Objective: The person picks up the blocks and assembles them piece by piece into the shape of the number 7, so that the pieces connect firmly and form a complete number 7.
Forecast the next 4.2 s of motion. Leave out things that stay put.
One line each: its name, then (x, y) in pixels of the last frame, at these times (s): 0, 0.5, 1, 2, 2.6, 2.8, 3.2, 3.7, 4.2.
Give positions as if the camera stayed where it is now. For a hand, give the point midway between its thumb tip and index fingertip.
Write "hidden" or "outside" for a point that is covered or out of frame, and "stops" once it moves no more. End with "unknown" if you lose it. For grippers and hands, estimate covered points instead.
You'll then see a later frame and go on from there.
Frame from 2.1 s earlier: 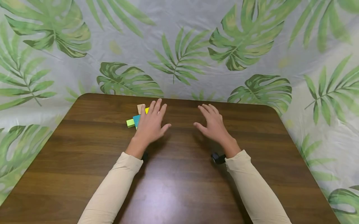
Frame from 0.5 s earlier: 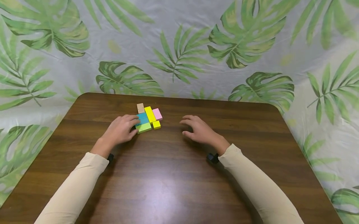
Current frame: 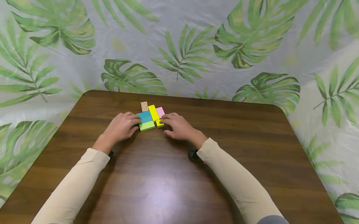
teal rectangular block: (146, 120) (146, 120) (145, 122) (146, 128) (147, 128) (146, 128) (148, 130) stops
light green rectangular block: (147, 126) (147, 126) (149, 128) (157, 134) (162, 129) (162, 128) (172, 127) (192, 125) (205, 121)
left hand: (143, 125) (144, 125) (145, 124) (147, 130) (147, 129) (146, 130) (149, 131) stops
right hand: (165, 127) (156, 132) (159, 131) (163, 133) (168, 128) (168, 127) (178, 126) (197, 124) (210, 121)

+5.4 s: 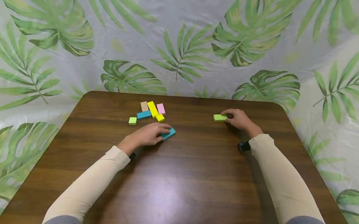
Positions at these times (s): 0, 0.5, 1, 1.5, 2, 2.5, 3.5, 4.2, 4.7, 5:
teal rectangular block: (169, 134) (179, 137) (183, 141) (184, 144) (183, 144) (183, 145) (183, 145) (182, 148) stops
light green rectangular block: (220, 118) (221, 117) (220, 116) (216, 117) (212, 117) (210, 118) (207, 119) (200, 123) (194, 128) (192, 130)
left hand: (170, 135) (181, 139) (184, 143) (185, 145) (185, 146) (184, 147) (184, 147) (183, 151) stops
right hand: (225, 117) (226, 117) (225, 114) (220, 115) (217, 115) (214, 115) (211, 116) (203, 120) (197, 124) (195, 126)

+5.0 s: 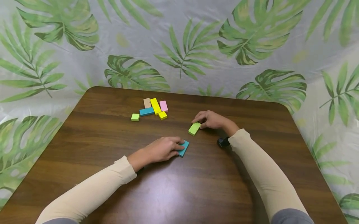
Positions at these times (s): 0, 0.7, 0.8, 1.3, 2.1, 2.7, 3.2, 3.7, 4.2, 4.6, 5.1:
light green rectangular block: (195, 128) (190, 133) (189, 134) (189, 134) (189, 135) (190, 136) stops
right hand: (198, 125) (193, 130) (192, 131) (192, 132) (192, 132) (193, 133) (193, 134) stops

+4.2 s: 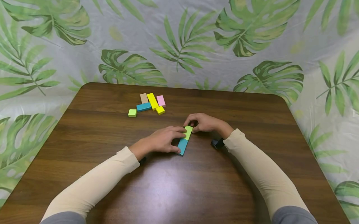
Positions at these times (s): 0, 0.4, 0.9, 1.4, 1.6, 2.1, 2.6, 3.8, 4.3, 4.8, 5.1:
pink rectangular block: (161, 100) (161, 100) (161, 100) (161, 100) (161, 100) (161, 100) (161, 100) (161, 100) (161, 101) (166, 103) (172, 103)
right hand: (191, 129) (191, 129) (191, 130) (198, 124) (205, 121) (207, 119) (204, 116) (170, 101) (169, 104) (172, 105) (177, 104)

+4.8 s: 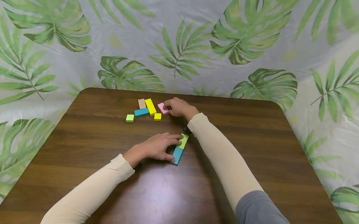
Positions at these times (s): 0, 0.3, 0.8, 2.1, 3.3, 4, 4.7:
pink rectangular block: (163, 108) (169, 108) (173, 109) (205, 109) (201, 110) (200, 112) (197, 114)
right hand: (169, 110) (175, 109) (176, 112) (208, 107) (205, 108) (205, 110) (201, 112)

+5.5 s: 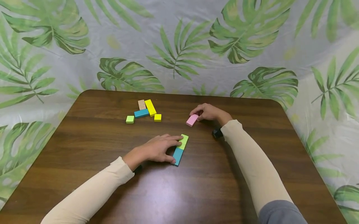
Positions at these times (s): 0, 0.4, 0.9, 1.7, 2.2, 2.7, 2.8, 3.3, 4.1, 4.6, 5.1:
teal rectangular block: hidden (177, 157) (177, 156) (177, 156) (177, 156) (177, 156) (177, 156) (177, 156) (178, 156) (174, 157) (170, 158)
light green rectangular block: hidden (183, 142) (183, 141) (183, 141) (182, 142) (183, 142) (183, 142) (182, 142) (183, 142) (179, 142) (175, 143)
pink rectangular block: (192, 120) (190, 123) (188, 127) (187, 129) (188, 129) (188, 129) (188, 129) (188, 129) (188, 129) (184, 129) (180, 129)
right hand: (196, 117) (194, 120) (191, 125) (190, 127) (190, 127) (190, 127) (190, 127) (190, 127) (190, 127) (191, 121) (186, 114)

